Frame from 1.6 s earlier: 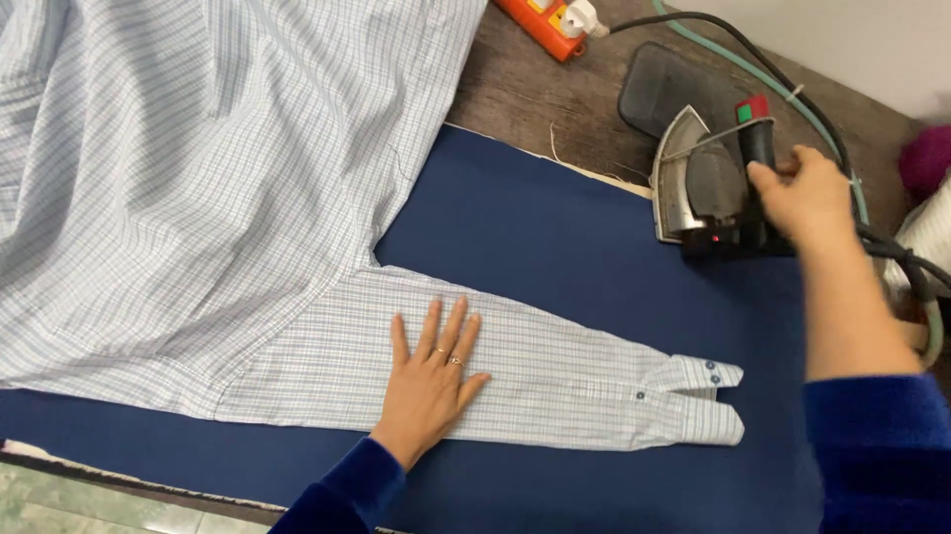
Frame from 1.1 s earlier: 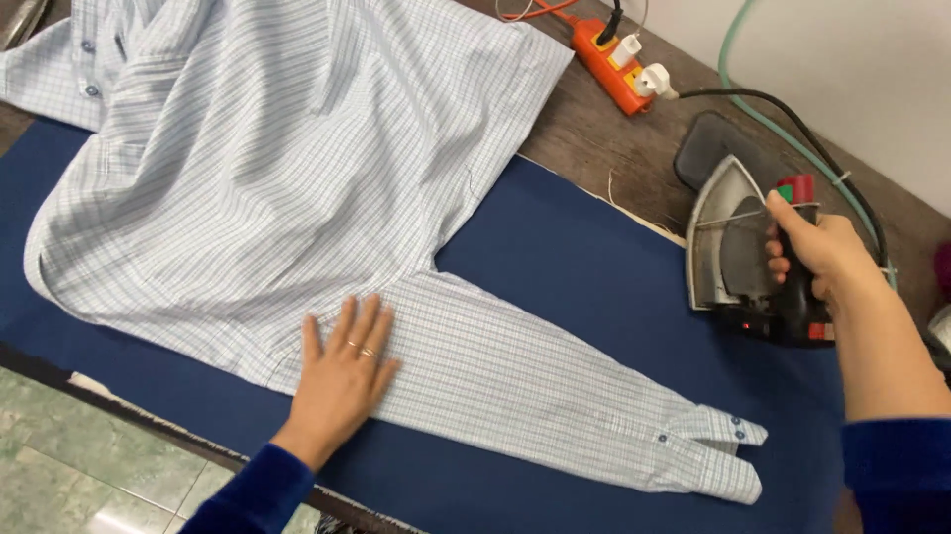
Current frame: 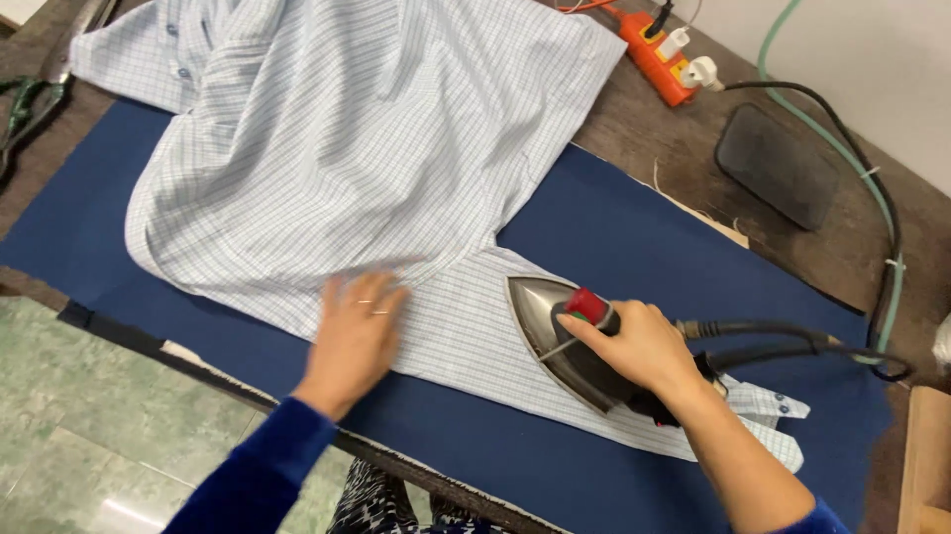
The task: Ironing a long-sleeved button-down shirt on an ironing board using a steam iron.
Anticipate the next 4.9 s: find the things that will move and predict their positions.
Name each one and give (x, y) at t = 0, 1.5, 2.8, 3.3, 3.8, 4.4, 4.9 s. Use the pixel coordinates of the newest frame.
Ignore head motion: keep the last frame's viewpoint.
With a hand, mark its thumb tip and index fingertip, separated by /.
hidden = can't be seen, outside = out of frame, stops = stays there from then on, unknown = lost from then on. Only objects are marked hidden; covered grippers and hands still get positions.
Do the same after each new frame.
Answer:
light blue checked shirt: (371, 185) (371, 185) (301, 113) (390, 447) (369, 231) (451, 307) (479, 286)
black and silver steam iron: (591, 349) (768, 305) (787, 248) stops
left hand: (390, 332)/(408, 291) (300, 321)/(328, 288) unknown
right hand: (562, 324)/(602, 354) (775, 241)/(797, 290) (752, 405)/(755, 402) (636, 366)/(631, 352) (924, 492)/(915, 478) (866, 507)/(853, 503) (849, 500)/(841, 494)

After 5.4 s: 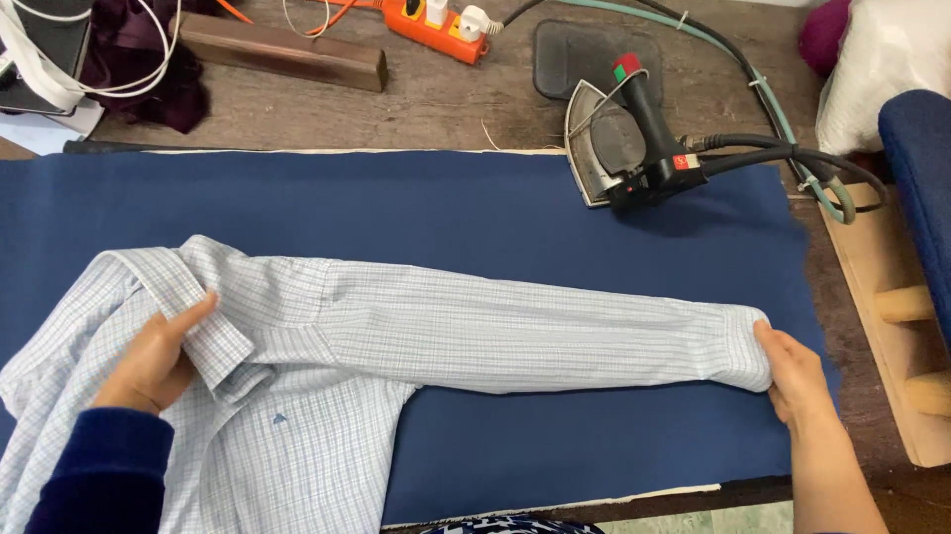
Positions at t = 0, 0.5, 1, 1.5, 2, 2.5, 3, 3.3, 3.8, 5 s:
light blue checked shirt: (312, 371) (310, 378) (299, 377) (299, 377) (299, 377) (299, 377) (299, 377) (299, 377) (299, 377) outside
black and silver steam iron: (626, 144) (626, 144) (626, 144) (626, 144) (626, 144) (630, 148) (559, 324) (445, 335) (540, 342) (606, 156)
left hand: (214, 295)/(229, 283) (221, 343)/(208, 324) (436, 347)/(446, 328) (379, 334)/(389, 308) (328, 330)/(330, 297) (177, 428)/(171, 400) (192, 356)/(145, 348) (199, 348)/(154, 342) (175, 342)/(149, 331) outside
right hand: (757, 324)/(753, 336) (751, 337)/(755, 342) (507, 355)/(500, 330) (597, 354)/(596, 327) (675, 229)/(682, 211) (612, 83)/(625, 112) (527, 283)/(563, 303) (385, 328)/(437, 334) (498, 354)/(534, 351) unknown

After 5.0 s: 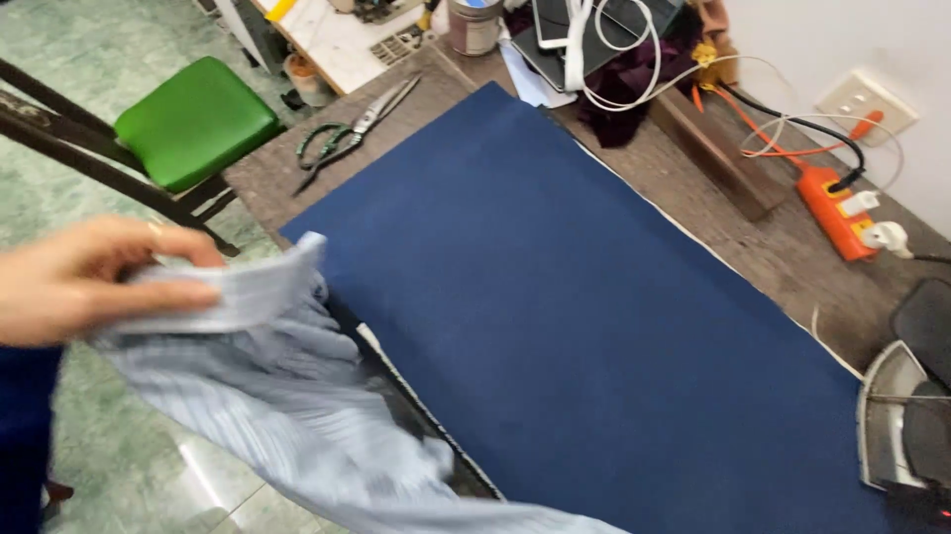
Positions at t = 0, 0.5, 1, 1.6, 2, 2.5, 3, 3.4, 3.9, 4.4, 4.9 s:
light blue checked shirt: (282, 400) (30, 296) (96, 255) (335, 226) (422, 279) (565, 267) (645, 305) (573, 264) (557, 260) (567, 260) (570, 253)
black and silver steam iron: (909, 423) (909, 423) (909, 423) (909, 423) (909, 423) (909, 423) (909, 423) (909, 423) (937, 461) outside (751, 494)
left hand: (213, 295)/(221, 307) outside (102, 108)/(115, 85) (281, 87)/(290, 55) unknown

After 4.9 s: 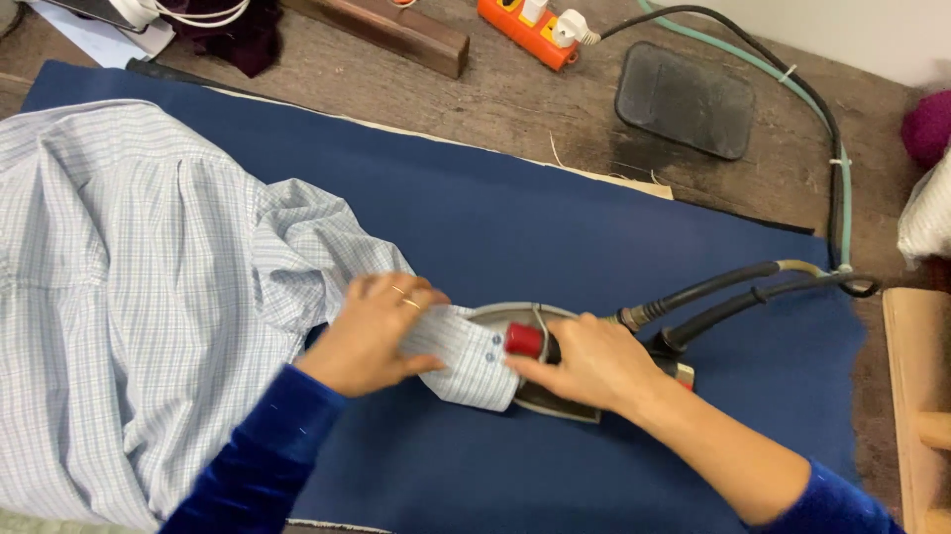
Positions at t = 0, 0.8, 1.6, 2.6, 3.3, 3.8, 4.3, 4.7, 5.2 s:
light blue checked shirt: (178, 289) (138, 337) (109, 334) (104, 329) (184, 336) (218, 339) (231, 341) (251, 348) (212, 324)
black and silver steam iron: (562, 360) (552, 431) (540, 405) (691, 159) stops
left hand: (433, 364)/(440, 308) (343, 451)/(367, 443) (366, 381)/(390, 371) (478, 391)/(494, 374) (143, 162)/(157, 133) (136, 191)/(173, 178) (243, 184)/(256, 174) (226, 192)/(220, 213) (383, 297)/(373, 289)
right hand: (510, 374)/(550, 366) (497, 459)/(562, 457) (496, 400)/(537, 388) (689, 210)/(686, 229) (655, 330)/(630, 379) (783, 422)/(776, 414) (740, 443)/(717, 440) (811, 465)/(794, 458) (737, 386)/(706, 394)

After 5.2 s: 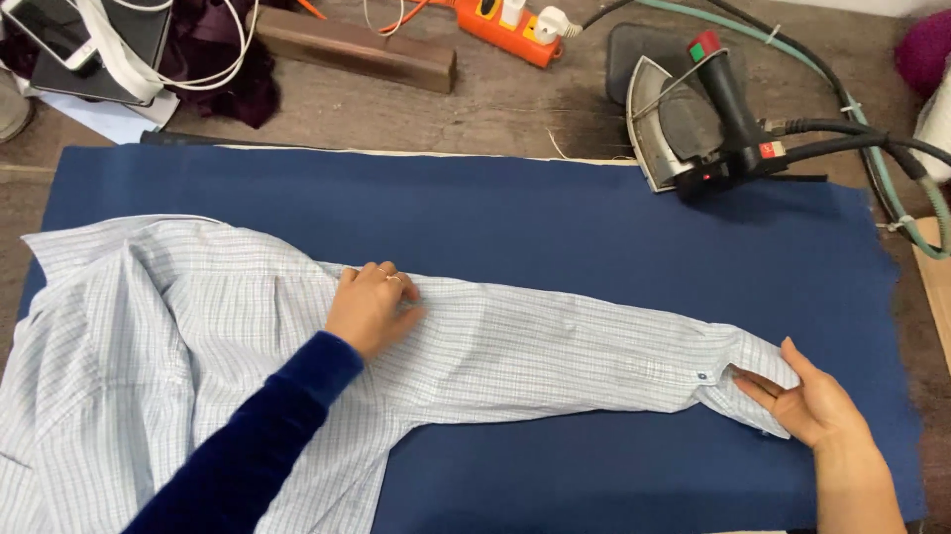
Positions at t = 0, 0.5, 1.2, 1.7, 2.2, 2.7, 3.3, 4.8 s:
light blue checked shirt: (267, 363) (269, 371) (294, 387) (305, 377) (317, 371) (294, 368) (302, 365) (297, 371)
left hand: (420, 311)/(410, 305) (409, 285)/(401, 289) (334, 301)/(323, 287) (331, 258)/(324, 251) (338, 237)/(327, 233) (418, 399)/(419, 372) (465, 384)/(481, 367) (483, 435)/(503, 410)
right hand: (781, 339)/(752, 352) (775, 341)/(750, 351) (779, 343)/(756, 350) (777, 345)/(751, 347) (805, 323)/(772, 327) (743, 391)/(742, 366) (713, 362)/(702, 338) (626, 427)/(616, 422)

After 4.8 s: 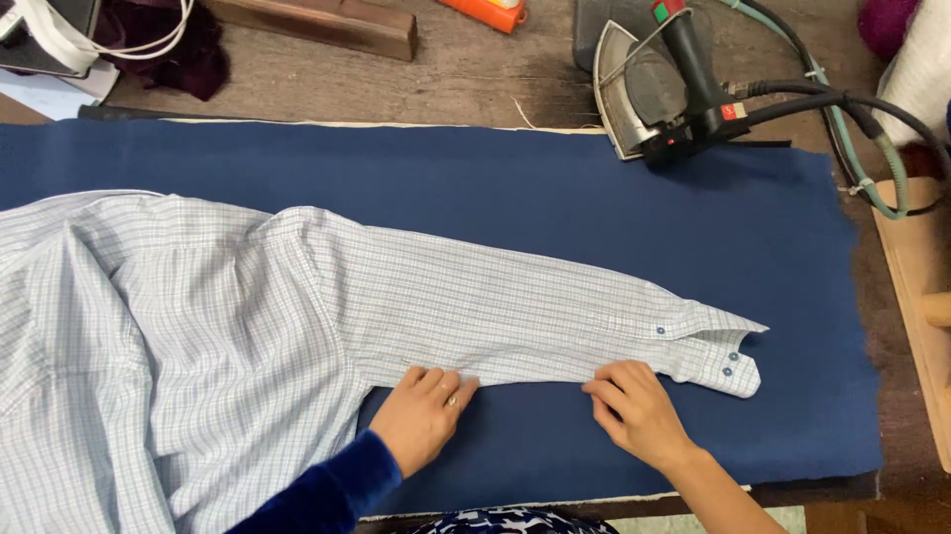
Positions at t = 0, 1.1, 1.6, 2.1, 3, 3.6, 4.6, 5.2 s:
left hand: (453, 408)/(473, 382) (406, 363)/(396, 357) (161, 182)/(163, 169) (314, 249)/(290, 220) (352, 289)/(341, 240) (390, 349)/(382, 339) (38, 179)/(13, 160) (417, 324)/(393, 269)
right hand: (594, 392)/(583, 388) (551, 363)/(573, 306) stops

